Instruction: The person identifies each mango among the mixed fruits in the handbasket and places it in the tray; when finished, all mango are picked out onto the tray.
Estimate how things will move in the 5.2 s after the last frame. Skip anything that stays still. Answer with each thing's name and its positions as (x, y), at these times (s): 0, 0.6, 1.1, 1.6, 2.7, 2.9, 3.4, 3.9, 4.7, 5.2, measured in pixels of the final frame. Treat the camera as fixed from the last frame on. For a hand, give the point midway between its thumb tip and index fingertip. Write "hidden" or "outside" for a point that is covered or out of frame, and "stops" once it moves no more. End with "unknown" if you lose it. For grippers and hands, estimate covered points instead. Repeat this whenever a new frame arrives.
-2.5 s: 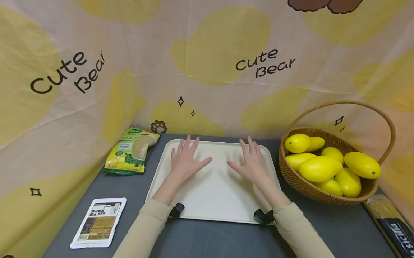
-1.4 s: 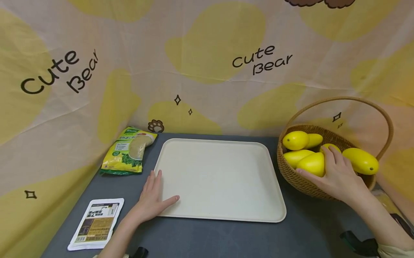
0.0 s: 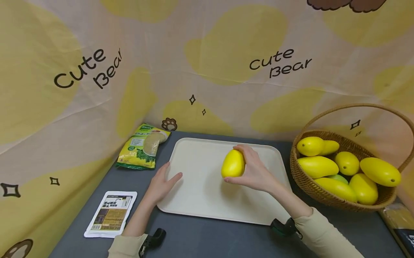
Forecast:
yellow mango: (233, 165) (206, 155) (196, 152) stops
right hand: (227, 164) (202, 154) (191, 151) (189, 150) (202, 143) (218, 141) (287, 140) unknown

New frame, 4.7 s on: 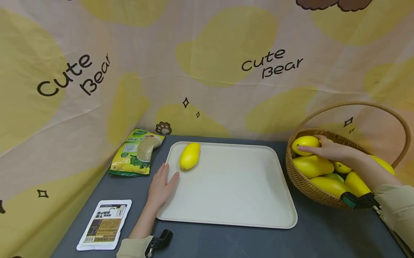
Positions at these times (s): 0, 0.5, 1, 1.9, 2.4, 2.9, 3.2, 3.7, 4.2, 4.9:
yellow mango: (305, 145) (312, 142) (302, 151) (239, 163) (225, 159) (218, 158) (215, 157) (212, 156) (211, 157) (208, 157)
right hand: (309, 142) (316, 138) (302, 146) (237, 160) (222, 157) (214, 155) (211, 155) (209, 154) stops

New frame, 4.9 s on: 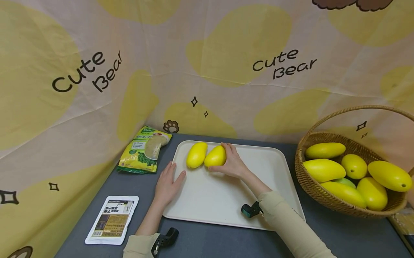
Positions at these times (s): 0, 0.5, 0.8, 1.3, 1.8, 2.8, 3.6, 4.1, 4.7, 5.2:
yellow mango: (390, 176) (390, 176) (390, 176) (390, 176) (390, 176) (386, 170) (384, 168) (332, 156) (268, 157) (252, 157)
right hand: (213, 155) (213, 155) (215, 156) (214, 156) (223, 152) (364, 160) (377, 165) (325, 154) (262, 156) (247, 156)

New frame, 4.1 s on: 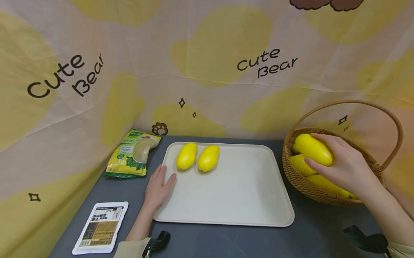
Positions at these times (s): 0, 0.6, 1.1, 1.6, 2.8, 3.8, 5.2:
yellow mango: (314, 150) (255, 154) (240, 155) (234, 155) (232, 160) stops
right hand: (308, 149) (250, 153) (236, 155) (230, 155) (228, 161) (225, 161) (241, 166)

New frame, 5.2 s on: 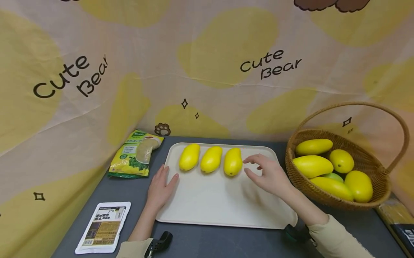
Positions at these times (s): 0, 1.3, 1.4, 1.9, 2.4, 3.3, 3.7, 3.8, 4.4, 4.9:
yellow mango: (312, 166) (309, 166) (308, 167) (311, 160) (296, 157) (260, 168) (257, 166) (257, 166) (255, 165) (254, 164)
right hand: (243, 167) (298, 169) (297, 169) (305, 161) (288, 161) (255, 172) (252, 169) (252, 169) (246, 174) (249, 169)

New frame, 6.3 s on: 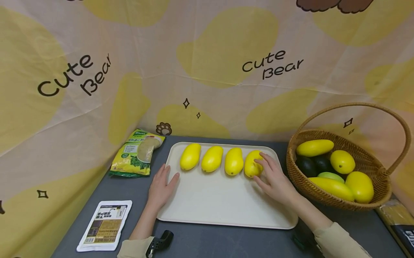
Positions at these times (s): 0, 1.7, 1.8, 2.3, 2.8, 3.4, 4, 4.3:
yellow mango: (343, 161) (342, 162) (342, 162) (343, 160) (343, 158) (315, 174) (226, 187) (209, 190)
right hand: (252, 171) (341, 154) (341, 154) unknown

